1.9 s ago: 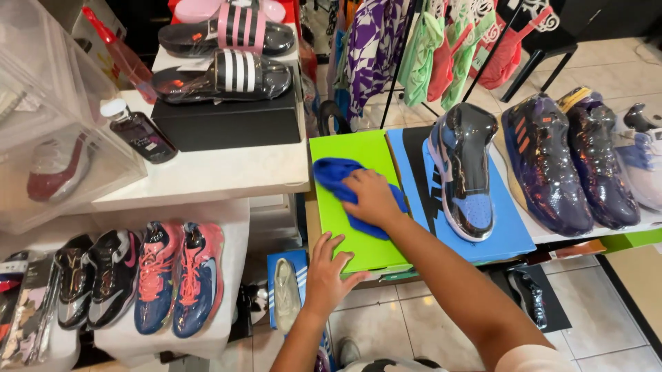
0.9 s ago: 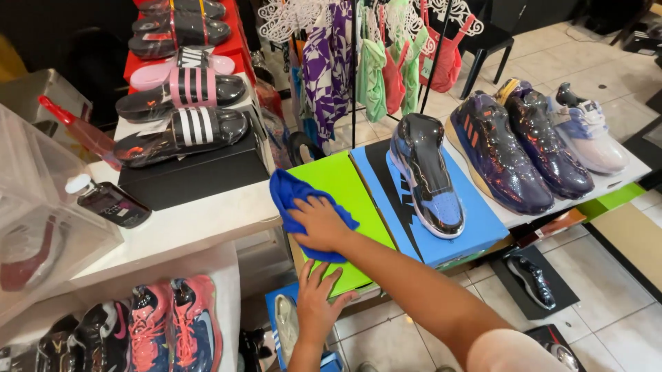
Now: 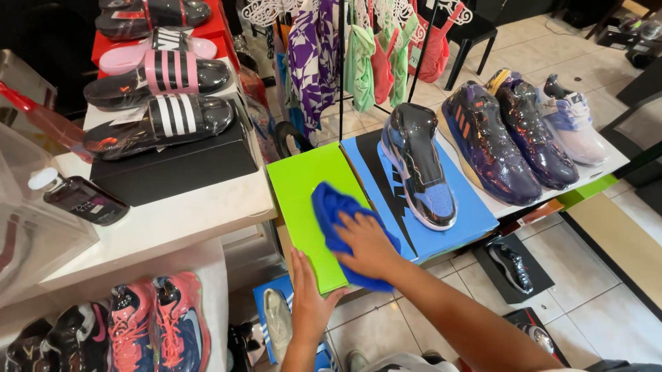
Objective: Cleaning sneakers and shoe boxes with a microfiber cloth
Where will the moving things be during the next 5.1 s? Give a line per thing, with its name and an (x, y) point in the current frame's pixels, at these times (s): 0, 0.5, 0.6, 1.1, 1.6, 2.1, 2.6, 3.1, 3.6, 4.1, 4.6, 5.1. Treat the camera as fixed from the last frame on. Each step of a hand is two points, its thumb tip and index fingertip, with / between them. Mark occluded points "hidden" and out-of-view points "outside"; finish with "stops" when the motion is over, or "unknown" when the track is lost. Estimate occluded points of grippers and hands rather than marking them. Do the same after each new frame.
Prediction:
blue microfiber cloth: (350, 229) (300, 179) (293, 196) (308, 175) (348, 246) (354, 222) (325, 219) (300, 221) (301, 215) (296, 225) (318, 224) (517, 363)
left hand: (350, 291)/(302, 253) (347, 289)/(319, 254) (346, 288)/(315, 253) (347, 289)/(319, 255) (344, 292)/(300, 256) (353, 291)/(323, 257) (358, 290)/(327, 257) (370, 280)/(321, 250) (365, 285)/(331, 251) (361, 282)/(338, 254) (362, 279)/(344, 263) (505, 348)/(502, 319)
right hand: (337, 254)/(335, 227) (284, 196)/(286, 174) (277, 218)/(275, 195) (291, 192)/(293, 170) (334, 273)/(331, 242) (335, 243)/(338, 216) (317, 240)/(314, 218) (299, 241)/(295, 225) (298, 237)/(294, 219) (299, 242)/(293, 226) (313, 242)/(313, 224) (495, 354)/(503, 337)

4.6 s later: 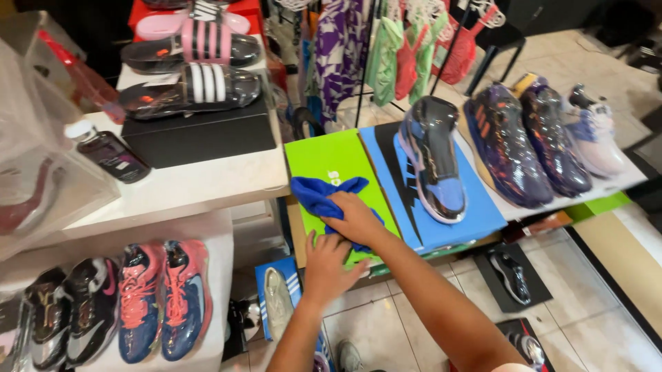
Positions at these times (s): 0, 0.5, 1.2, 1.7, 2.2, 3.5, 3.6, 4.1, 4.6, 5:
blue microfiber cloth: (331, 205) (515, 363) outside outside outside outside outside outside outside outside
left hand: (368, 263)/(352, 246) (506, 345)/(507, 317) outside outside outside outside outside outside outside outside
right hand: (324, 221)/(326, 204) (493, 352)/(502, 338) outside outside outside outside outside outside outside outside

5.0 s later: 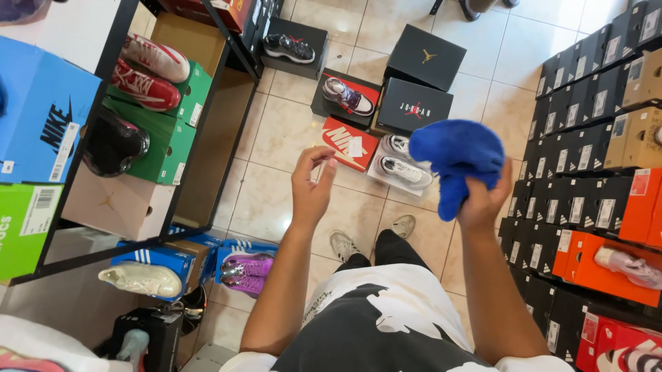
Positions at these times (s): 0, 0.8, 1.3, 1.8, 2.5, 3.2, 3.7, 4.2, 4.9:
blue microfiber cloth: (458, 158) (421, 65) (363, 69) (358, 84) (376, 88) (339, 96) (346, 83) (335, 121) (349, 124)
red Nike shoe box with a paper note: (348, 145) (348, 145) (348, 145) (348, 145) (348, 145) (348, 145) (346, 130) stops
left hand: (336, 159)/(336, 151) (347, 68)/(344, 57) (279, 63)/(278, 53) (277, 68)/(279, 60) (313, 64)/(314, 58) (318, 102)/(317, 97) (322, 129)/(313, 129) stops
right hand: (462, 174)/(478, 160) (425, 76)/(435, 55) (367, 79)/(376, 60) (361, 94)/(372, 77) (375, 95)/(383, 87) (343, 104)/(346, 94) (347, 90)/(352, 81) (335, 144)/(327, 132) (353, 131)/(354, 120)

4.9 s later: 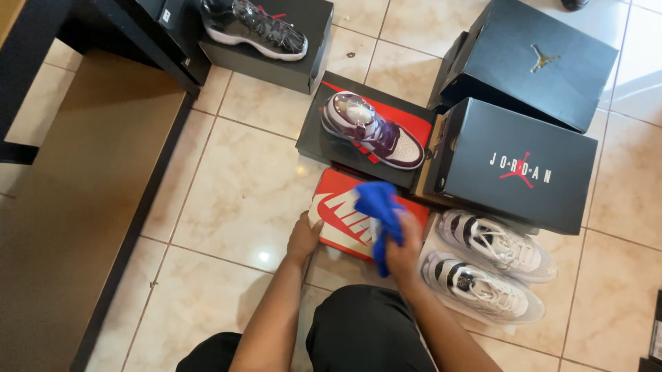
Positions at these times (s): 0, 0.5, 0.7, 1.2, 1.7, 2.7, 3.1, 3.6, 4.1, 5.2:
blue microfiber cloth: (381, 217) (367, 216) (377, 199) (377, 194) (375, 200) (382, 187) (406, 204) (432, 156) (270, 233) (405, 228)
red Nike shoe box with a paper note: (368, 219) (369, 220) (367, 214) (369, 215) (358, 220) (335, 223) (346, 236) (342, 221) (351, 227) (303, 214)
left hand: (322, 219)/(309, 213) (322, 219)/(309, 213) (322, 216)/(309, 211) (324, 219)/(310, 212) (321, 228)/(304, 220) (278, 233)/(259, 210) (271, 256)/(251, 222) (261, 254)/(240, 219) (278, 266)/(244, 229) (242, 289)/(228, 258)
right hand: (386, 232)/(392, 213) (363, 253)/(353, 228) (359, 233)/(358, 206) (359, 226)/(358, 197) (365, 234)/(361, 206) (379, 207)/(387, 176) (369, 230)/(371, 186) (425, 167)/(432, 132) (314, 284)/(291, 258) (367, 245)/(411, 228)

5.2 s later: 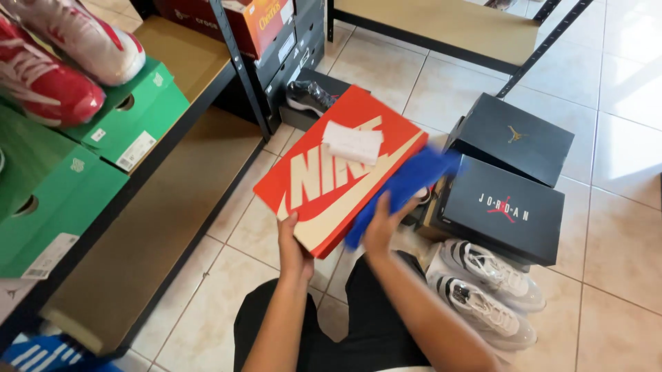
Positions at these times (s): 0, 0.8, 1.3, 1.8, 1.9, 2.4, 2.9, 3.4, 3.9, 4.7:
blue microfiber cloth: (404, 189) (446, 190) (382, 229) (283, 210) (282, 228) (302, 224) (293, 208) (374, 123) (407, 174) (399, 192)
red Nike shoe box with a paper note: (339, 170) (327, 214) (348, 229) (363, 239) (358, 236) (350, 244) (345, 245) (320, 225) (311, 211) (319, 180)
left hand: (295, 211)/(284, 206) (267, 263)/(273, 249) (290, 271)/(269, 237) (297, 284)/(281, 242) (292, 282)/(278, 242) (291, 285)/(268, 241) (289, 270)/(263, 237) (244, 264)/(236, 236) (233, 260)/(245, 245) (274, 238)/(255, 227)
right hand: (378, 195)/(410, 194) (437, 199)/(450, 190) (372, 269)/(377, 261) (286, 253)/(266, 222) (280, 257)/(264, 221) (307, 217)/(297, 202) (285, 193)/(301, 190) (402, 137)/(393, 113) (409, 210)/(401, 200) (368, 196)/(371, 189)

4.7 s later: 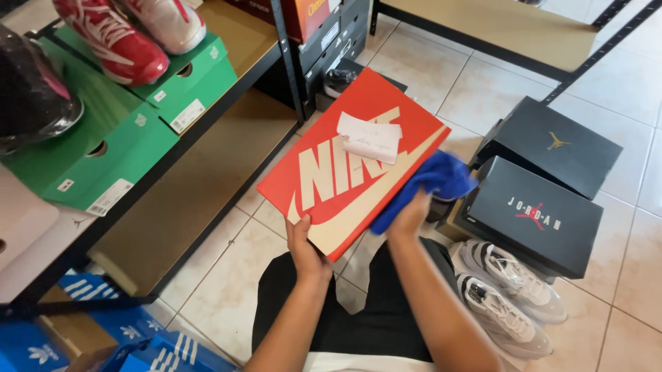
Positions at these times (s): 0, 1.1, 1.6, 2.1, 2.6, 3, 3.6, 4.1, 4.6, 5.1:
blue microfiber cloth: (430, 186) (286, 213) (173, 249) outside outside outside outside outside outside (206, 196)
red Nike shoe box with a paper note: (354, 165) (163, 206) outside outside outside outside outside outside outside outside
left hand: (306, 215)/(287, 204) (186, 287)/(146, 311) outside outside outside outside outside outside outside (179, 225)/(155, 198)
right hand: (399, 186)/(402, 180) (268, 236)/(264, 237) (119, 324)/(154, 278) outside outside outside outside outside outside (207, 207)/(200, 201)

